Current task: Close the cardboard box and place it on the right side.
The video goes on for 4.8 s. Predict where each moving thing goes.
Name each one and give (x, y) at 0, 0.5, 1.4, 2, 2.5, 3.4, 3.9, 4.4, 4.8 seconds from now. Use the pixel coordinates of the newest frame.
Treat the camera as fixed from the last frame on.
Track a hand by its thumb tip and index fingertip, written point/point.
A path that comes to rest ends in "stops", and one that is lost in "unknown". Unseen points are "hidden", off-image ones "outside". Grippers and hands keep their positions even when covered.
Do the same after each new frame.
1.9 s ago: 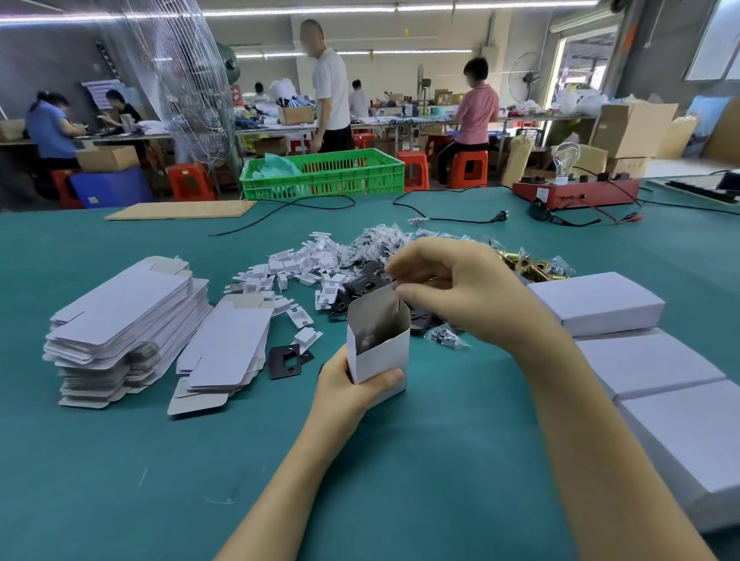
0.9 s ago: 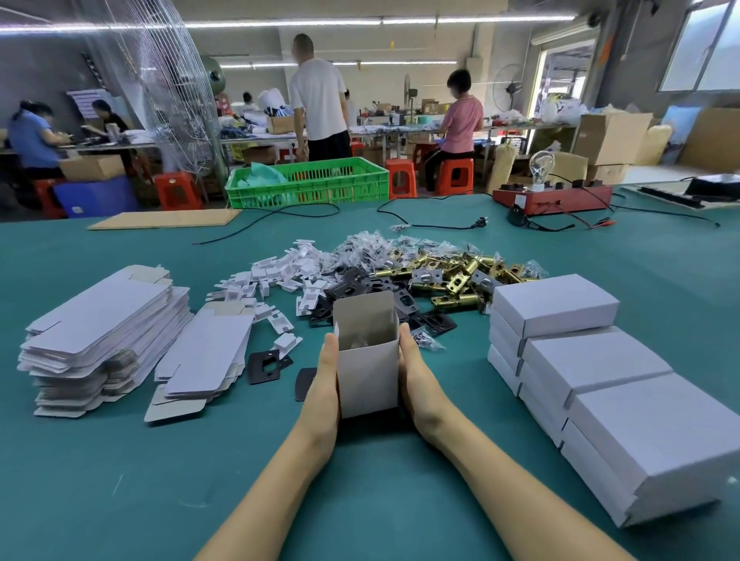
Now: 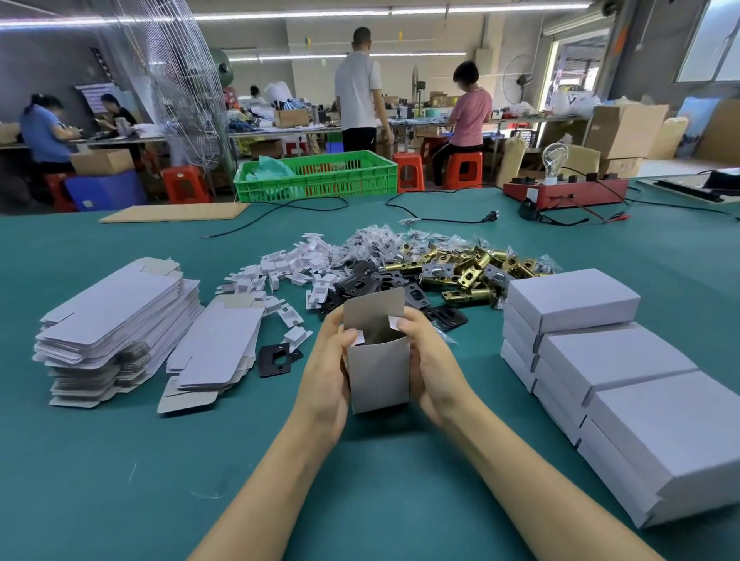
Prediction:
white cardboard box: (378, 359) (378, 370) (378, 364) (376, 368) (373, 370) (378, 365) (372, 354) (358, 369) (569, 294)
left hand: (360, 330)/(372, 304) (351, 327)/(374, 331) (357, 335)/(352, 308) (356, 331)/(371, 322) (357, 333)/(370, 324) (371, 359)/(370, 322) (380, 356)/(362, 341) (348, 339)/(369, 359) (325, 322)/(369, 343)
right hand: (390, 320)/(372, 310) (403, 325)/(384, 327) (399, 333)/(393, 312) (396, 334)/(392, 323) (395, 333)/(390, 324) (387, 336)/(390, 329) (377, 342)/(389, 301) (346, 416)/(362, 343) (533, 308)/(574, 265)

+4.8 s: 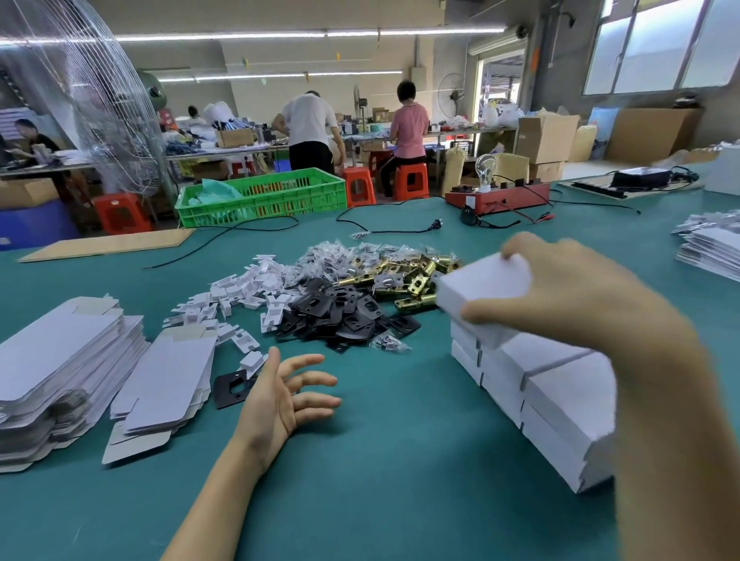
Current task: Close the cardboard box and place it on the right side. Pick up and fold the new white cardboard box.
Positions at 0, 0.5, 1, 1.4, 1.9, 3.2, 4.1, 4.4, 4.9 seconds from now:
white cardboard box: (486, 296) (532, 330) (547, 331) stops
white cardboard box: (168, 378) (168, 378) (168, 378) (168, 378) (165, 373) (342, 329) (325, 326) (306, 333) (329, 349)
left hand: (278, 345)/(325, 360) (297, 353)/(326, 362) (310, 363)/(325, 366) (219, 374)/(223, 365) (189, 396)/(177, 412) (325, 387)/(308, 346) (336, 373)/(301, 342) (323, 368)/(317, 356) (339, 370)/(325, 356)
right hand: (461, 311)/(495, 268) (497, 332)/(541, 301) (476, 302)/(536, 279) (347, 374)/(362, 385) (349, 374)/(361, 386) (328, 388)/(363, 313) (349, 376)/(365, 311) (327, 394)/(327, 324) (340, 349)/(347, 323)

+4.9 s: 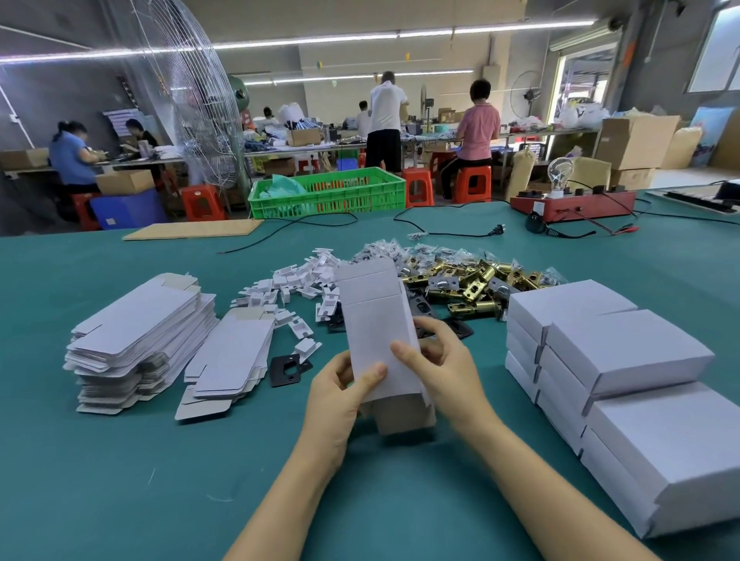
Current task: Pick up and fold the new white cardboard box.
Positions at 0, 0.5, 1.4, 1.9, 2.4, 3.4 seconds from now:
white cardboard box: (383, 344) (404, 357) (390, 335) (390, 350) (390, 353) (386, 367)
left hand: (390, 366)/(377, 350) (401, 370)/(401, 360) (392, 360)/(364, 325) (395, 357)/(371, 327) (383, 347)/(371, 306) (361, 325)/(352, 298)
right hand: (393, 345)/(402, 321) (415, 328)/(405, 320) (395, 333)/(395, 321) (397, 323)/(403, 292) (401, 333)/(415, 320) (415, 323)/(409, 320)

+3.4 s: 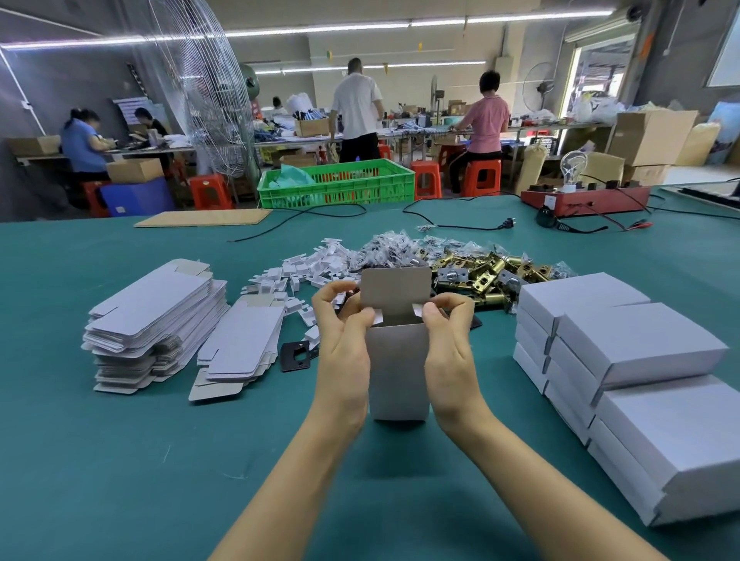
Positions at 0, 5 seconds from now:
white cardboard box: (398, 350) (367, 348)
right hand: (426, 310)/(420, 306) (403, 360)/(393, 342)

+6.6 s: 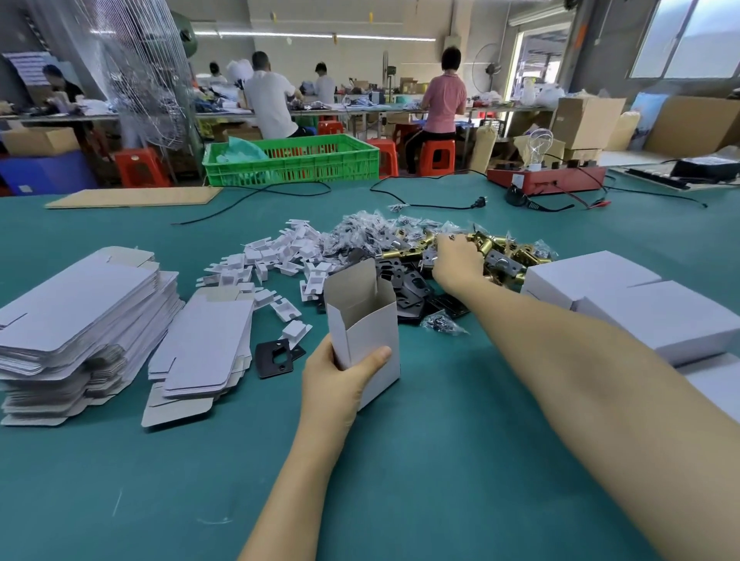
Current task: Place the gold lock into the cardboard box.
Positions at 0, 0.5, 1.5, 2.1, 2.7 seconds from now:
white cardboard box: (364, 335) (363, 334) (383, 340) (390, 347) (388, 348)
gold lock latch: hidden (465, 272) (464, 222) (409, 284) (405, 285)
left hand: (387, 348)/(371, 332) (387, 348)/(372, 330) (404, 363)/(394, 337) (412, 369)/(404, 334) (411, 367)/(398, 336)
right hand: (445, 261)/(442, 252) (444, 269)/(469, 264) (464, 233)/(470, 202) (409, 281)/(403, 247) (400, 275)/(409, 240)

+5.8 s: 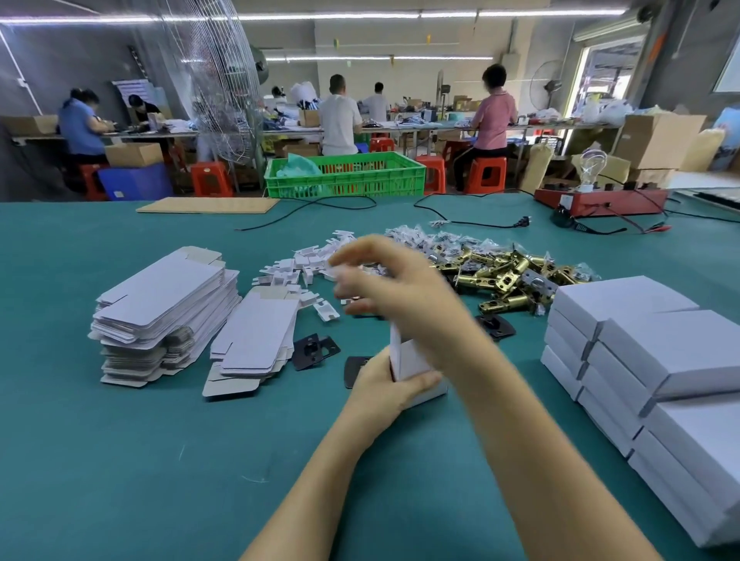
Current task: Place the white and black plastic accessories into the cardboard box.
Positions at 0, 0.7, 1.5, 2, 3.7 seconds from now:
white cardboard box: (414, 364) (423, 344) (422, 346) (424, 348) hidden
small white plastic accessory: (345, 278) (483, 263) (438, 305) (435, 313) hidden
right hand: (334, 269)/(327, 265) (490, 257)/(478, 248) (439, 290)/(431, 286) (443, 292)/(432, 293) (316, 346)/(316, 343)

